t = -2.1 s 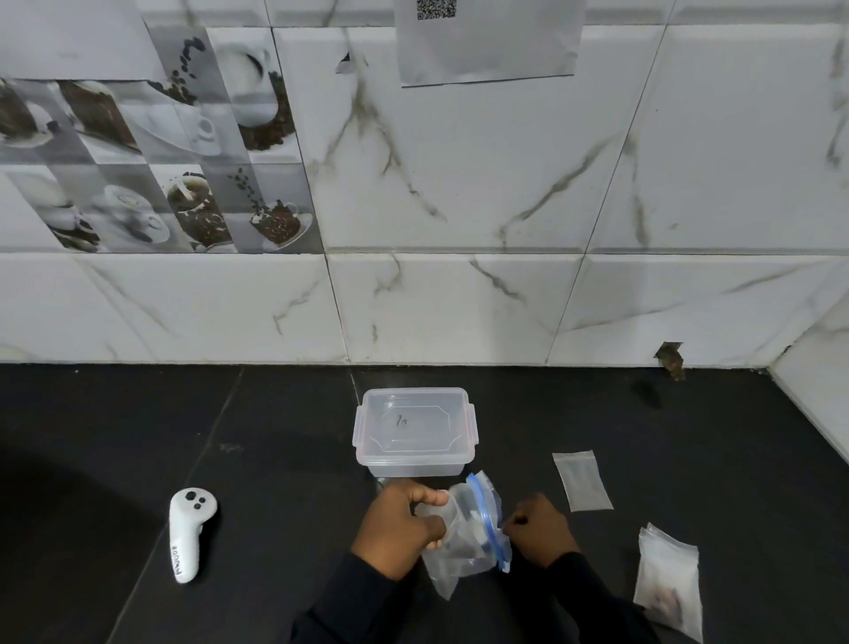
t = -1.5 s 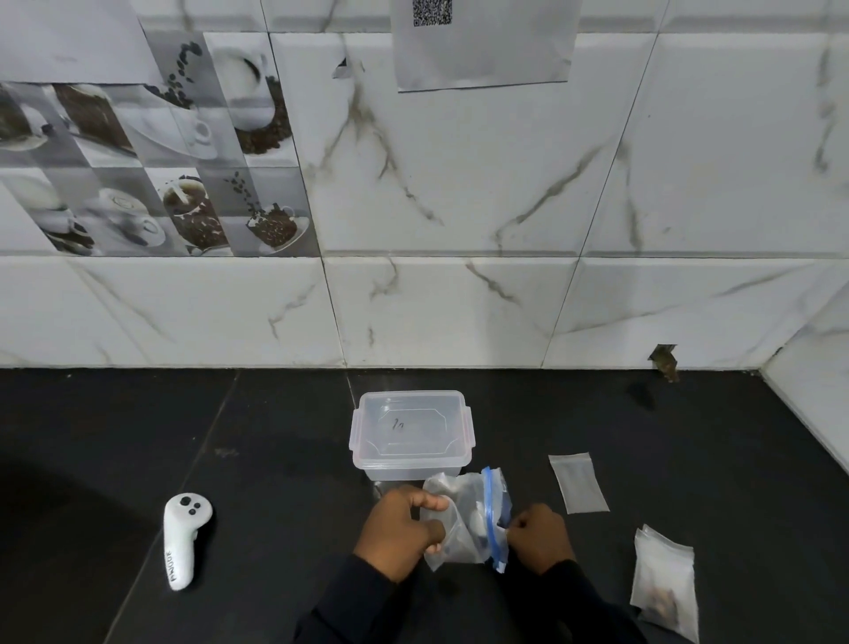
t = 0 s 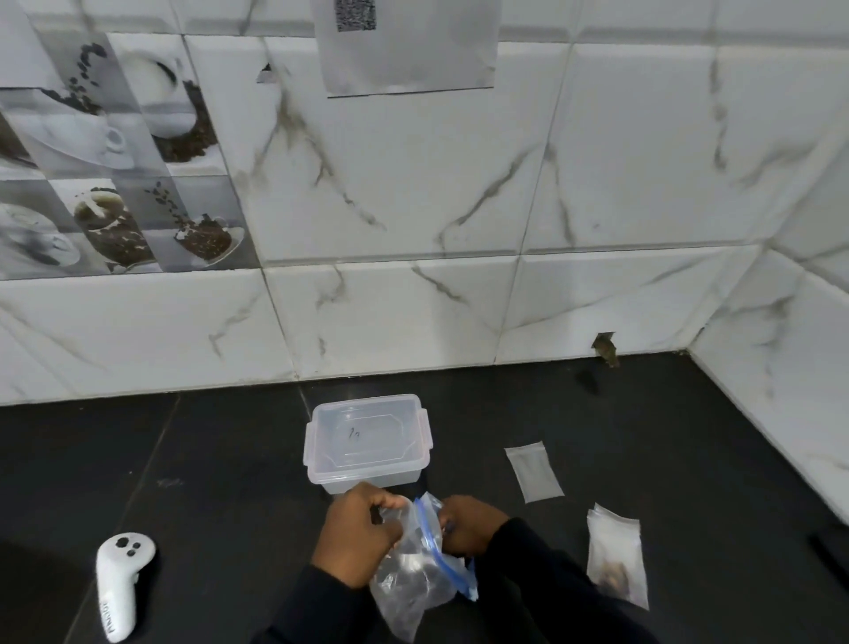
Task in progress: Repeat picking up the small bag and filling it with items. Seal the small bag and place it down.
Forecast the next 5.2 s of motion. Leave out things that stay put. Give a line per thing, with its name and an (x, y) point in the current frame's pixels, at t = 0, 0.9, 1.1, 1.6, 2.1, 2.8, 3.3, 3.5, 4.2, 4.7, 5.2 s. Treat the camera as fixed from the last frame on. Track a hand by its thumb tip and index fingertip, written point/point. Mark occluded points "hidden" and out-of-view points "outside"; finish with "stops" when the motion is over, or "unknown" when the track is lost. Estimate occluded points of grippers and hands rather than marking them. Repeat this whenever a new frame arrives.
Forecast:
large clear bag with blue zipper: (427, 558) (436, 559) (436, 559) (436, 559) (436, 559) (436, 559) (436, 559) (436, 559) (436, 559) (427, 559) (408, 527)
small clear zip bag: (401, 574) (573, 485) (624, 475) (612, 565) (594, 573) stops
small clear zip bag: (533, 471) (533, 471) (533, 471) (533, 471) (533, 467) (463, 481) (404, 596) (403, 617) (396, 618) (410, 619) (380, 594)
left hand: (397, 523)/(402, 508) (545, 479)/(536, 465) (582, 460)/(583, 406) (573, 559)/(575, 550) (552, 526)/(545, 512) (452, 462)/(435, 463) (402, 596)/(393, 582) (380, 628)/(390, 625) (374, 621)/(380, 613) (386, 607)/(399, 601) (364, 576)/(382, 569)
right hand: (438, 548)/(444, 551) (572, 482)/(579, 480) (629, 469)/(631, 426) (624, 562)/(632, 564) (536, 470)/(550, 460) (474, 492)/(486, 508) (402, 609)/(414, 606) (412, 622)/(416, 621) (471, 532)/(461, 538) (462, 551)/(462, 560) (444, 541)/(452, 546)

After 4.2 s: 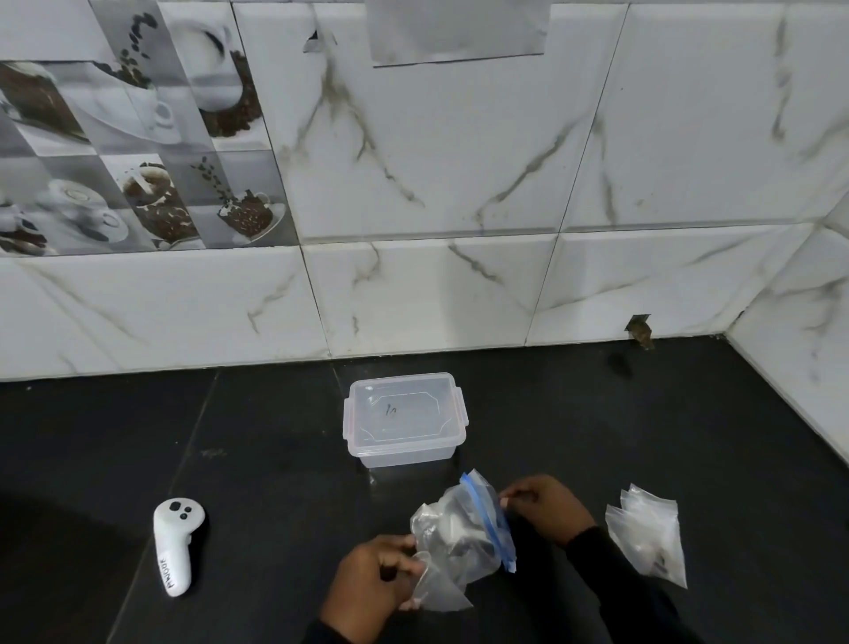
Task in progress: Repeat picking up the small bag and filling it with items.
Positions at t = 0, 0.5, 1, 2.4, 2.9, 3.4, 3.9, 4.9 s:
white plastic measuring spoon: hidden hidden (474, 502) hidden hidden hidden (459, 497) (506, 502)
large clear bag with blue zipper: (464, 531) (466, 530) (447, 501) (421, 503) (408, 542) (430, 556) (462, 526) (491, 526)
small clear zip bag: (438, 584) (449, 586) (421, 562) (437, 528) (449, 510) (474, 501) (440, 555) (466, 543)
left hand: (417, 586)/(423, 579) (426, 574)/(438, 569) (406, 544)/(423, 537) (412, 476)/(430, 484) (423, 470)/(437, 473) (439, 467)/(449, 462) (406, 529)/(432, 511) (440, 526)/(454, 528)
right hand: (507, 506)/(497, 511) (497, 524)/(498, 532) (481, 513)/(489, 518) (440, 494)/(437, 498) (446, 495)/(453, 514) (467, 507)/(465, 518) (477, 502)/(477, 507) (531, 498)/(547, 519)

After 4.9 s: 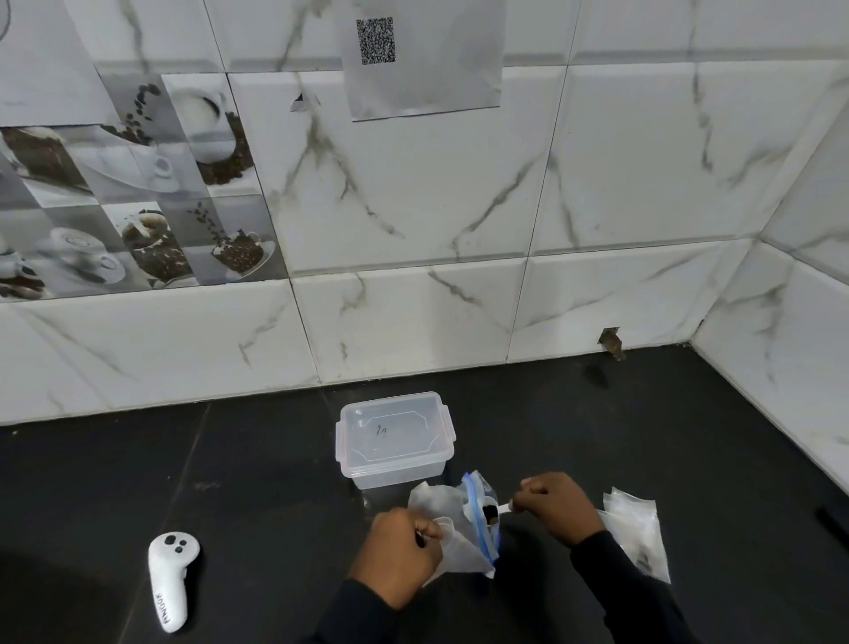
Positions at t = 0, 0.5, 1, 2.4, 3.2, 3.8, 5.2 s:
white plastic measuring spoon: (495, 510) (490, 490) (484, 526) (479, 516) (431, 498) hidden (479, 495)
large clear bag with blue zipper: (458, 518) (458, 518) (458, 518) (458, 518) (429, 492) (445, 523) (420, 486)
small clear zip bag: (458, 550) (466, 538) (472, 541) (507, 564) (425, 549) (478, 493) (469, 521)
left hand: (432, 535)/(446, 537) (447, 528)/(455, 513) (460, 518)/(459, 501) (494, 551)/(507, 547) (397, 551)/(408, 542) (449, 478)/(463, 479) (457, 508)/(455, 502)
right hand: (517, 504)/(534, 524) (511, 494)/(507, 507) (485, 542)/(484, 544) (502, 533)/(503, 551) (444, 495)/(445, 495) (440, 508)/(444, 539) (490, 498)/(491, 503)

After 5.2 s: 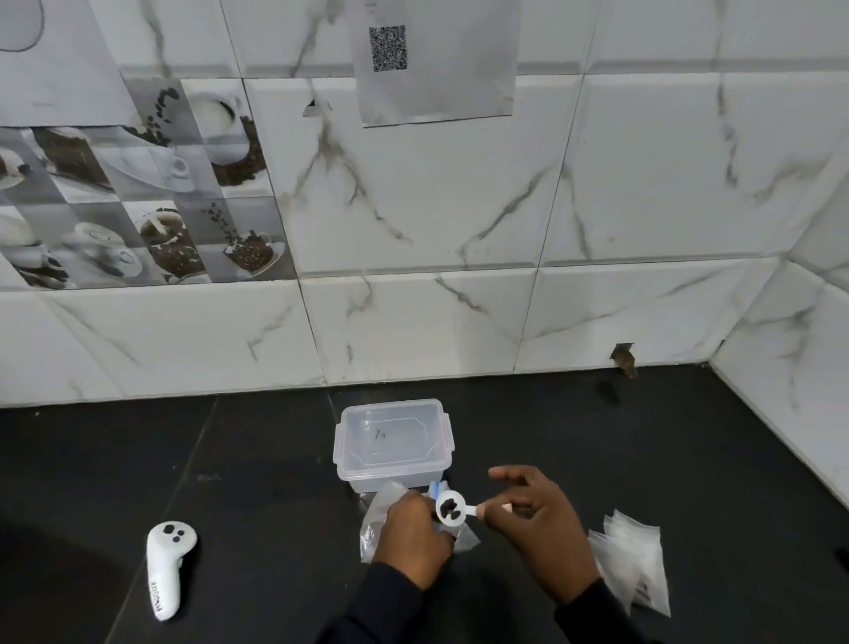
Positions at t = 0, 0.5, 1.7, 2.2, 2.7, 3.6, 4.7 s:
white plastic measuring spoon: (468, 510) (458, 527) (460, 486) (460, 513) hidden hidden hidden
large clear bag with blue zipper: (391, 518) (391, 518) (391, 518) (391, 518) (454, 490) (423, 524) (423, 524)
small clear zip bag: (459, 535) (464, 532) (440, 526) (451, 521) (469, 531) (417, 528) (574, 471)
left hand: (448, 521)/(447, 514) (447, 533)/(448, 515) (434, 531)/(438, 513) (438, 517)/(438, 496) (461, 540)/(471, 520) (409, 511)/(423, 509) (532, 469)/(532, 471)
right hand: (480, 514)/(480, 519) (473, 550)/(476, 539) (479, 498)/(471, 494) (475, 533)/(468, 520) (474, 506)/(470, 514) (461, 494)/(456, 484) (569, 475)/(568, 484)

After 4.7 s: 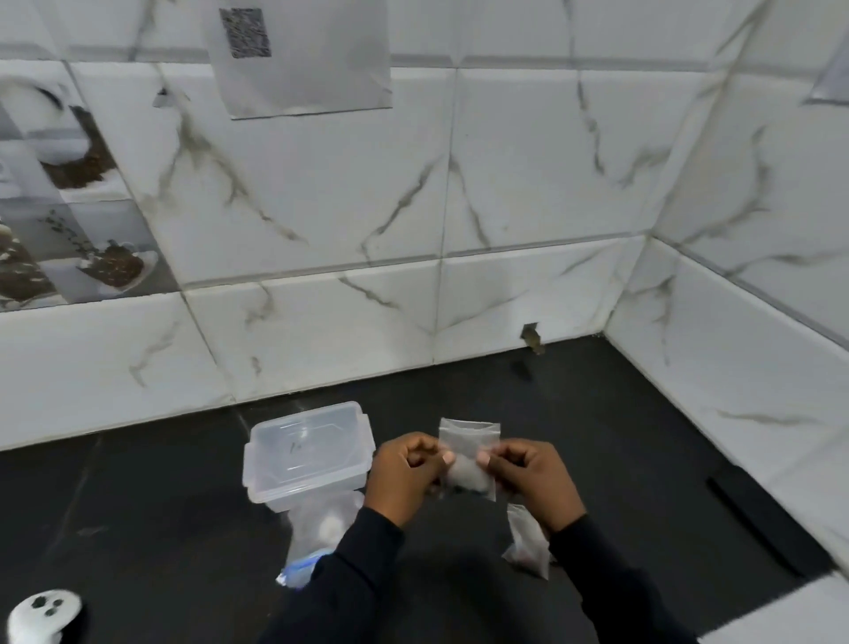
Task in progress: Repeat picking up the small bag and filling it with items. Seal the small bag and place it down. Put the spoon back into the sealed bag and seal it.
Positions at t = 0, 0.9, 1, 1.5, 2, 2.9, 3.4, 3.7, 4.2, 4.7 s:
white plastic measuring spoon: hidden hidden hidden hidden (326, 523) (355, 522) (336, 536) (331, 535) (324, 533) (330, 523)
large clear bag with blue zipper: (318, 534) (318, 534) (318, 534) (322, 550) (313, 513) (347, 512) (318, 531) (320, 526) (313, 535) (325, 523)
small clear zip bag: (468, 458) (539, 530) (532, 536) (516, 549) stops
left hand: (446, 458)/(447, 461) (517, 530)/(508, 537) (502, 519)/(491, 529) (281, 603)/(270, 557) (307, 524)/(301, 513) (304, 530)/(340, 518) (304, 534)/(330, 493) (325, 554)/(360, 497) (308, 534)/(320, 485) (329, 522)/(330, 497)
right hand: (480, 459)/(481, 468) (550, 527)/(569, 522) (545, 510)/(560, 505) (364, 572)/(364, 546) (354, 511)/(356, 491) (399, 487)/(398, 475) (349, 502)/(344, 502) (347, 538)/(347, 516) (350, 552)/(356, 551) (348, 530)/(351, 534)

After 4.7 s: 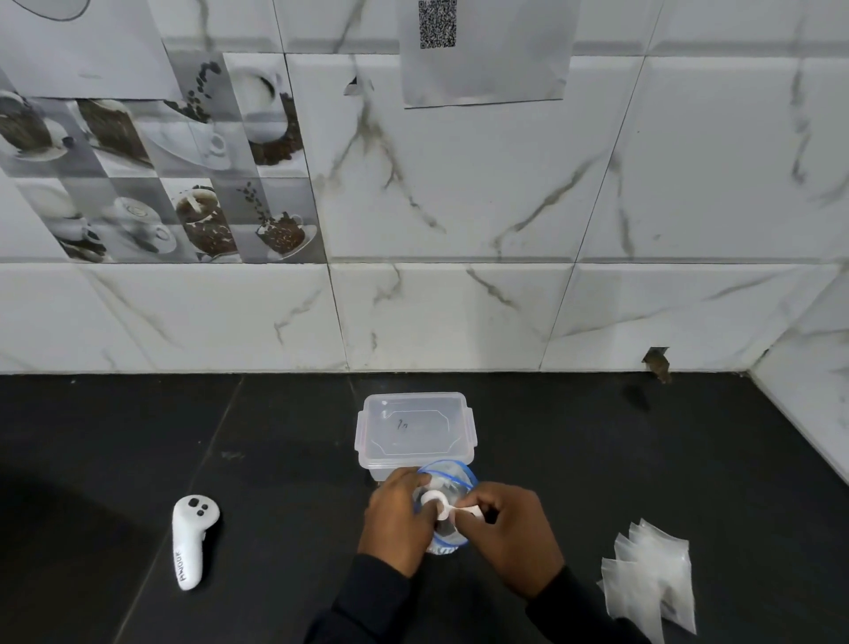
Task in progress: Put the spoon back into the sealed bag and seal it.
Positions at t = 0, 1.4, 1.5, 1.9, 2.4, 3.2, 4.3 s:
white plastic measuring spoon: (450, 509) (537, 442) stops
large clear bag with blue zipper: (443, 507) (447, 526) (448, 524) (450, 520) (452, 521) (497, 576) (460, 480)
left hand: (433, 504)/(436, 480) (425, 516)/(439, 497) (419, 517)/(441, 496) (433, 506)/(423, 488) (406, 526)/(398, 532) (437, 566)/(428, 555) (434, 481)/(449, 460)
right hand: (456, 518)/(460, 524) (532, 461)/(530, 455) (525, 458)/(524, 463) (482, 516)/(475, 512) (523, 480)/(510, 466) (461, 439)/(472, 453) (454, 368)/(462, 378)

